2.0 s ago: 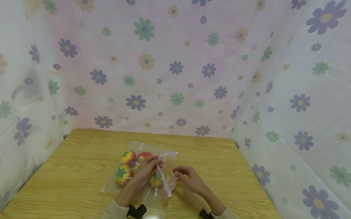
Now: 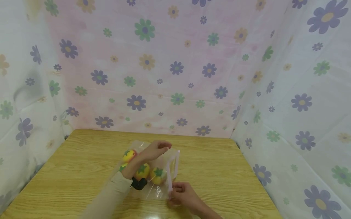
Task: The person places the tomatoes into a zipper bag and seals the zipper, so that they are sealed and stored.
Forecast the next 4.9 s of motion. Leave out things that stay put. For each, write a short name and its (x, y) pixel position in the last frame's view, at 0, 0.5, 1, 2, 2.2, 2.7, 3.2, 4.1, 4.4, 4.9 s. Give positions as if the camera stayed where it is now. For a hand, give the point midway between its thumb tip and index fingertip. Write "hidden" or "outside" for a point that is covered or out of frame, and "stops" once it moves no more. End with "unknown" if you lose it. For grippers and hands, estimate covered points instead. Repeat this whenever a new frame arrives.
clear zipper bag of tomatoes: (146, 170) (150, 168) (152, 172) (165, 165) (166, 160) (166, 155) stops
left hand: (173, 147) (173, 144) (168, 140) (149, 129) (144, 127) (142, 130) (141, 128) (138, 128) stops
right hand: (171, 192) (177, 187) (185, 175) (202, 145) (205, 140) (203, 136) (203, 136) (203, 135) (203, 133) (190, 129)

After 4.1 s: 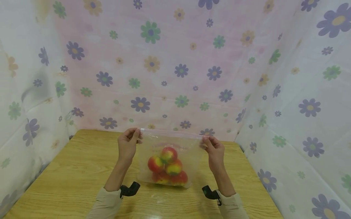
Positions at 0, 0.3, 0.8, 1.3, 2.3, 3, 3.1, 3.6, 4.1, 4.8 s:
left hand: (143, 130) (142, 131) (141, 132) (142, 132) (144, 134) (143, 134) (143, 134) (146, 134) (147, 136) (144, 137)
right hand: (207, 138) (208, 136) (195, 133) (153, 134) (146, 134) (149, 135) (150, 135) (151, 136) (152, 138) (156, 140)

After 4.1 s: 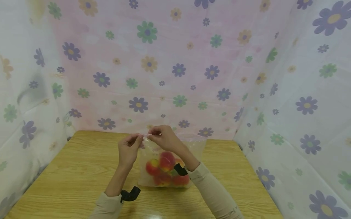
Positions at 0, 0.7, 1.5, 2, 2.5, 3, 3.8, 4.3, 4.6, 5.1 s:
clear zipper bag of tomatoes: (169, 161) (168, 162) (165, 163) (165, 162) (164, 162) (163, 162) (162, 162) (162, 162) (162, 163) (162, 166)
left hand: (145, 136) (142, 137) (137, 137) (137, 136) (137, 136) (135, 136) (134, 136) (133, 136) (134, 137) (133, 140)
right hand: (150, 138) (154, 140) (163, 140) (168, 139) (177, 138) (184, 139) (193, 138) (196, 139) stops

